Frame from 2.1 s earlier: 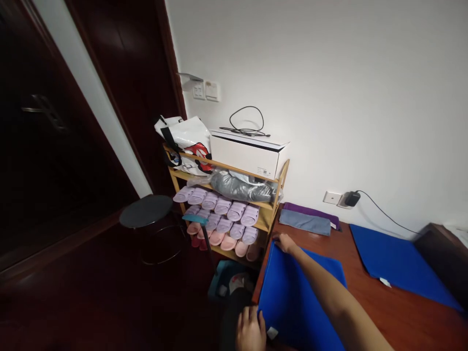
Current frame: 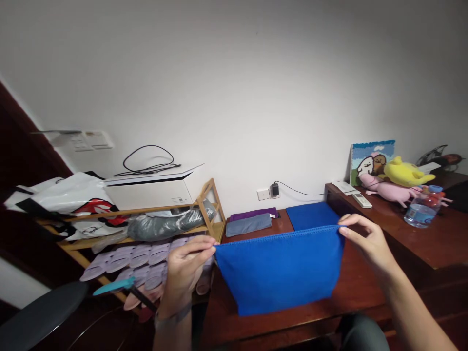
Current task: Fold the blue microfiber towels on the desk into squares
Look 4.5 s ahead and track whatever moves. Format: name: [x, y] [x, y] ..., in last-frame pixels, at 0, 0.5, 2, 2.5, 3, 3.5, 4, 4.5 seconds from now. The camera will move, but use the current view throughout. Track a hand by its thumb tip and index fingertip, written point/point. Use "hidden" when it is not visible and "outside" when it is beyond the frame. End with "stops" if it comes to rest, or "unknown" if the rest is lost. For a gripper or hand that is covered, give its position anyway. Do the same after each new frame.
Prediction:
blue microfiber towel: [282, 270] [273, 272] [276, 258] [276, 258] [276, 258] [277, 275] [281, 281] [278, 283]
left hand: [215, 248]/[209, 248] [253, 254]/[256, 252] unknown
right hand: [339, 229]/[340, 229] [292, 240]/[291, 239] unknown

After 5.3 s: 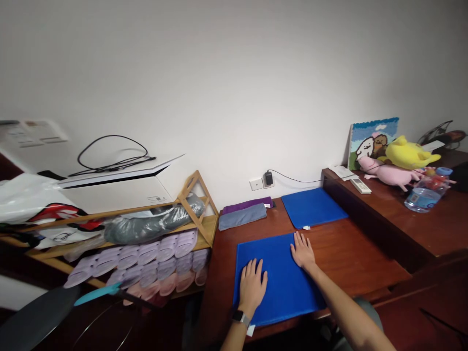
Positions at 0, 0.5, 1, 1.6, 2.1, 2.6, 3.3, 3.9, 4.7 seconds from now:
left hand: [264, 271]/[263, 257] [282, 247]/[279, 237] [247, 252]/[243, 241] [289, 245]/[286, 234] [245, 254]/[241, 243] [252, 251]/[250, 239] [247, 255]/[243, 244] [288, 260]/[286, 248] [245, 272]/[239, 260]
right hand: [292, 244]/[295, 234] [294, 245]/[295, 234] [293, 243]/[294, 233] [293, 244]/[293, 233] [292, 243]/[293, 233] [292, 243]/[293, 232] [292, 242]/[292, 231] [297, 260]/[297, 247] [299, 265]/[301, 251]

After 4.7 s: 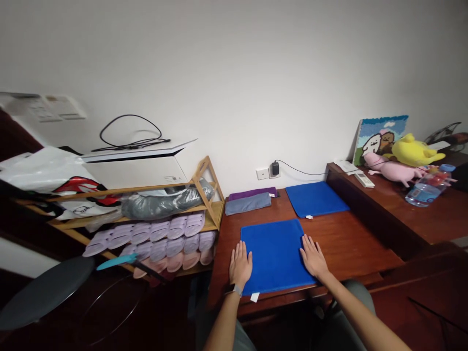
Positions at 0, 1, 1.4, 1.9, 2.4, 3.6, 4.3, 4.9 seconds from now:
left hand: [249, 251]/[244, 240] [247, 264]/[241, 250] [254, 262]/[250, 248] [278, 264]/[275, 249] [247, 272]/[243, 256] [244, 236]/[241, 227] [293, 226]/[290, 216] [246, 235]/[242, 226]
right hand: [300, 248]/[301, 236] [301, 252]/[302, 240] [304, 266]/[303, 250] [304, 266]/[303, 250] [298, 242]/[298, 231] [292, 229]/[293, 220] stops

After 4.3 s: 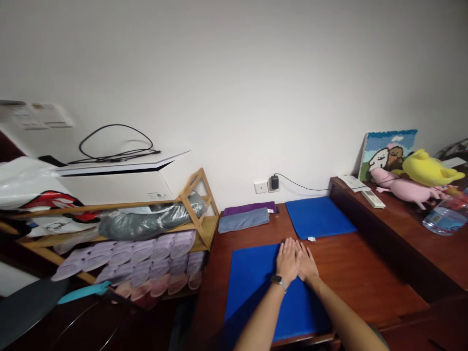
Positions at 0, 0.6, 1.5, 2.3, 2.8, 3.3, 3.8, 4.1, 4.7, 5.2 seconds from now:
left hand: [296, 253]/[293, 240] [241, 260]/[238, 249] [257, 259]/[254, 244] [242, 280]/[238, 265] [271, 282]/[268, 264] [249, 297]/[244, 278] [239, 302]/[232, 283] [267, 301]/[263, 279] [234, 322]/[229, 299] [234, 322]/[229, 298]
right hand: [294, 258]/[293, 244] [295, 255]/[296, 243] [296, 270]/[299, 256] [300, 275]/[303, 260] [303, 287]/[303, 269] [304, 288]/[304, 270] [307, 304]/[308, 283] [307, 307]/[307, 285] [308, 309]/[308, 286] [304, 280]/[303, 264]

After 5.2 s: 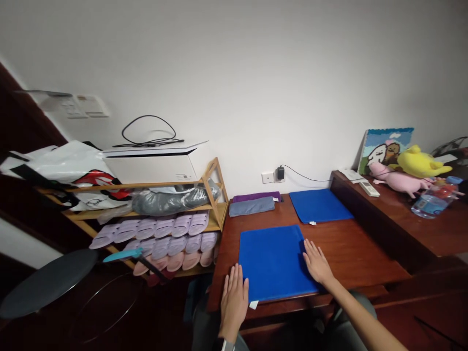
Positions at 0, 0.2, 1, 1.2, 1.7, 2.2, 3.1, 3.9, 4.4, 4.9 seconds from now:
left hand: [246, 280]/[242, 262] [261, 272]/[257, 253] [268, 238]/[263, 229] [245, 241]/[242, 231] [245, 239]/[241, 229] [298, 252]/[293, 240] [256, 256]/[251, 242] [247, 273]/[242, 257] [247, 273]/[242, 257] [259, 260]/[254, 246]
right hand: [304, 253]/[303, 241] [297, 236]/[298, 228] [294, 238]/[296, 229] [295, 237]/[296, 228] [299, 252]/[300, 240] [300, 253]/[300, 241] [304, 268]/[304, 253] [305, 269]/[304, 253] [298, 241]/[298, 231] [294, 234]/[295, 225]

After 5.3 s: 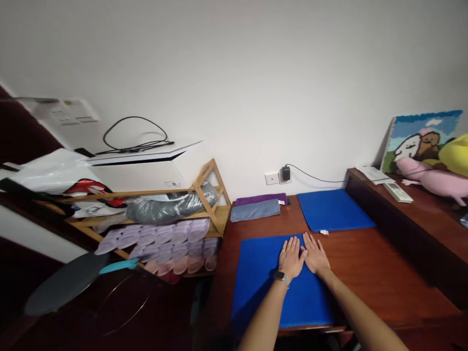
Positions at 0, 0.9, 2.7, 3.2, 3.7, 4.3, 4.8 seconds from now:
blue microfiber towel: [281, 280] [281, 280] [281, 280] [277, 287] [298, 314] [341, 211] [334, 200]
left hand: [303, 250]/[298, 237] [250, 248]/[246, 237] [258, 310]/[258, 286] unknown
right hand: [303, 247]/[303, 235] [307, 271]/[308, 255] [314, 295]/[313, 274] [328, 335]/[314, 315] [386, 333]/[367, 316] [393, 180]/[385, 178] [373, 206]/[365, 204]

